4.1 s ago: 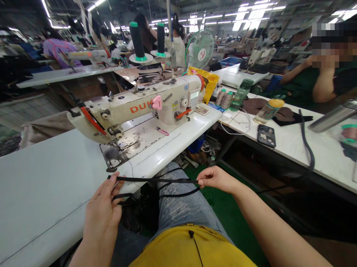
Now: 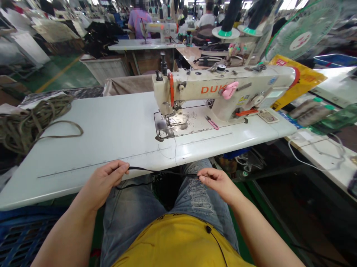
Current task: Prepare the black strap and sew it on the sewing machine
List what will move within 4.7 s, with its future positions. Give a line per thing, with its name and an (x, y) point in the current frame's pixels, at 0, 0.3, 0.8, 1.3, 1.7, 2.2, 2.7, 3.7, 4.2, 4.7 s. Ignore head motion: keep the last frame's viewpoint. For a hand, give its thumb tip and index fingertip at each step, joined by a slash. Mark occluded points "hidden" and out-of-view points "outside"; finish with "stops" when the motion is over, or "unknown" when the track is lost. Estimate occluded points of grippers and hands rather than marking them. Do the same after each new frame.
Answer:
black strap: (166, 173) (180, 168) (196, 168) (198, 169) (187, 177) (185, 178) (186, 178) (197, 178) (198, 177) (194, 180)
left hand: (128, 165)/(128, 172) (146, 171)/(147, 178) (169, 183)/(176, 179) (173, 177)/(176, 179) (177, 180)/(182, 181) (176, 180)/(180, 182) (178, 179)/(182, 183) (196, 189)/(198, 176) (196, 189)/(198, 177) (194, 187)/(195, 181)
right hand: (200, 177)/(199, 177) (213, 167)/(211, 166) (227, 162)/(226, 160) (231, 162)/(228, 160) (197, 177)/(191, 174) (194, 178)/(186, 177) (194, 177)/(191, 177) (200, 181)/(203, 190) (199, 182)/(202, 189) (202, 183)/(195, 178)

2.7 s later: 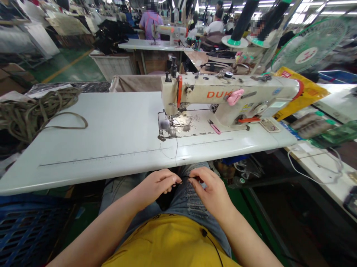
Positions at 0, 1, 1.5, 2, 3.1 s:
black strap: (185, 179) (196, 180) (197, 178) (193, 181) (195, 184)
left hand: (178, 179)/(181, 184) (194, 190)/(197, 178) (194, 191)/(197, 179) (193, 188)/(193, 182) (193, 188)/(189, 197)
right hand: (193, 178)/(190, 179) (199, 183)/(201, 192) (198, 184)/(200, 191) (201, 185)/(194, 180) (203, 179)/(203, 178)

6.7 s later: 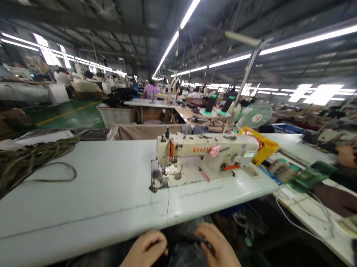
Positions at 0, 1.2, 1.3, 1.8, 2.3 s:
black strap: (187, 240) (174, 241) stops
right hand: (200, 241)/(196, 239) (189, 242)/(184, 244) (186, 243)/(179, 239) (180, 243)/(177, 248) (180, 243)/(174, 243)

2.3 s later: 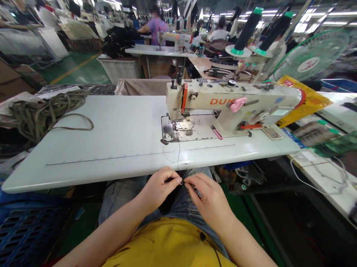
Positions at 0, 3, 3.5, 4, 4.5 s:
black strap: (184, 182) hidden hidden (155, 173) (165, 175)

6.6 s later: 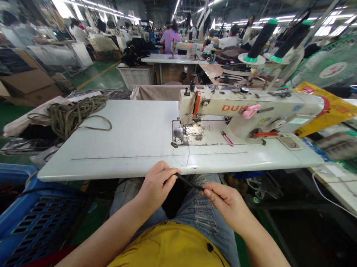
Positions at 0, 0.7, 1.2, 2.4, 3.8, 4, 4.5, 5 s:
black strap: (190, 183) (192, 183) (192, 186) (190, 184) (191, 185) (196, 186) (195, 188) (191, 186)
left hand: (174, 174)/(180, 173) (182, 186)/(189, 186) (186, 186)/(190, 190) (181, 182)/(186, 180) (185, 183)/(189, 183) (183, 183)/(187, 181) (190, 190)/(192, 195) (184, 184)/(183, 193)
right hand: (205, 190)/(201, 194) (204, 186)/(197, 180) (200, 183)/(196, 187) (196, 187)/(193, 186) (198, 185)/(194, 184) (207, 179)/(206, 181) (200, 180)/(199, 179) (200, 197)/(199, 205)

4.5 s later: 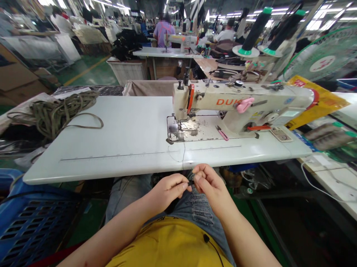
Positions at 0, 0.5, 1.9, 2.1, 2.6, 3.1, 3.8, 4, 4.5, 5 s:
black strap: (191, 182) (187, 181) (186, 181) (187, 178) (162, 176) (176, 171) (188, 180) (189, 182) (188, 186) (188, 186)
left hand: (187, 185)/(188, 190) (180, 179)/(179, 189) (183, 177)/(170, 186) (153, 167)/(145, 176) (165, 162)/(155, 176) (167, 167)/(166, 162) (180, 176)/(179, 181) (184, 180)/(183, 186) (183, 182)/(181, 189) (184, 186)/(183, 192)
right hand: (196, 175)/(194, 174) (196, 192)/(195, 199) (199, 183)/(204, 193) (222, 184)/(225, 192) (188, 189)/(184, 175) (189, 181)/(188, 188) (200, 183)/(196, 182) (197, 184)/(189, 181) (195, 184)/(191, 189) (196, 185)/(193, 190)

